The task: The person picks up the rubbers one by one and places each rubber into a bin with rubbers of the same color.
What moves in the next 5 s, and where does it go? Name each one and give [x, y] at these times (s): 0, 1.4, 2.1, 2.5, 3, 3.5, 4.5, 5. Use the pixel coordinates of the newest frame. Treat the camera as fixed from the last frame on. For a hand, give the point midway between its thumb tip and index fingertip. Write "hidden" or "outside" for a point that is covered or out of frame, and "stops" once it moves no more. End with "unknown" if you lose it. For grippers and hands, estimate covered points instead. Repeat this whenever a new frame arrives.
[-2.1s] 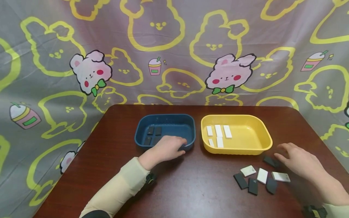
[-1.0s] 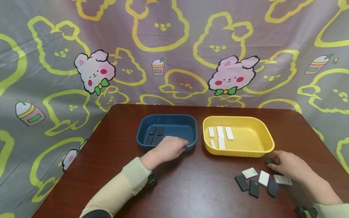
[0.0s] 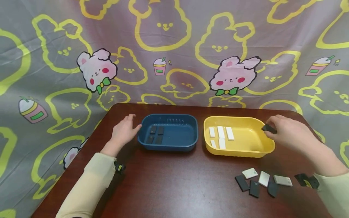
black rubber: [269, 129] [171, 121] hidden hidden [167, 129] stops
left hand: [138, 122] [142, 126] stops
right hand: [266, 132] [170, 123] [168, 129] [167, 130] [169, 131] [173, 123] [222, 128] [263, 161]

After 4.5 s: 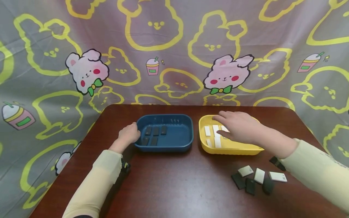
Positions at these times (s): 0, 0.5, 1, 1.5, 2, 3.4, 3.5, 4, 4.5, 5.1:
black rubber: [268, 185] [268, 185] [269, 184] [270, 185] [270, 185] [190, 126] [186, 127] [165, 132] [162, 139] [162, 140]
right hand: [216, 128] [258, 160] [266, 187] [265, 189] [265, 189] [188, 132] [183, 131] [163, 135] [161, 140] [160, 142]

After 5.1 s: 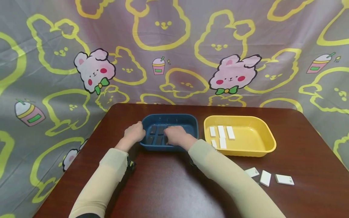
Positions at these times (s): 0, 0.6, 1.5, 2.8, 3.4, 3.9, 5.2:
white rubber: [252, 173] [252, 173] [252, 173] [251, 173] [250, 173] [250, 172] [238, 137]
left hand: [141, 128] [141, 128] [141, 128] [141, 128] [141, 128] [141, 122] [205, 135]
right hand: [165, 141] [170, 137] [221, 136] [249, 175] [248, 175] [247, 175] [236, 140]

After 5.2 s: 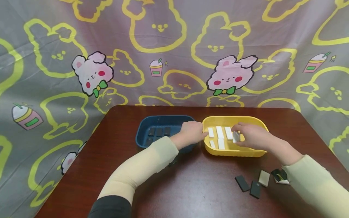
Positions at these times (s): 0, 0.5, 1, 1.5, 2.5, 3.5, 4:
white rubber: [236, 137] [232, 144] stops
left hand: [203, 136] [205, 136] [204, 137] [204, 137] [204, 136] [170, 121] [139, 126]
right hand: [234, 140] [232, 144] [232, 144] [232, 144] [237, 139] [240, 183] [240, 185]

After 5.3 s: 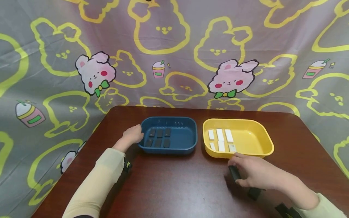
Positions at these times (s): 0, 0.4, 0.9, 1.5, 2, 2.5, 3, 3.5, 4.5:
black rubber: [235, 173] [218, 144] [189, 130] [175, 130] hidden hidden hidden [176, 132] [176, 132]
right hand: [232, 176] [216, 148] [186, 133] [172, 131] [174, 133] [175, 134] [176, 133] [182, 134] [244, 163]

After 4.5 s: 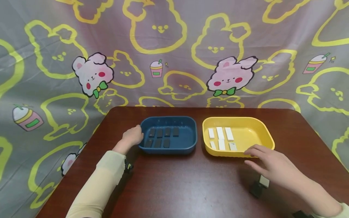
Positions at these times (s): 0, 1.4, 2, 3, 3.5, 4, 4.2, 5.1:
black rubber: [256, 189] [256, 191] [252, 194] [251, 190] [242, 171] [216, 147] [203, 141] hidden
right hand: [244, 162] [256, 193] [248, 198] [250, 191] [242, 174] [216, 150] [202, 144] [174, 134]

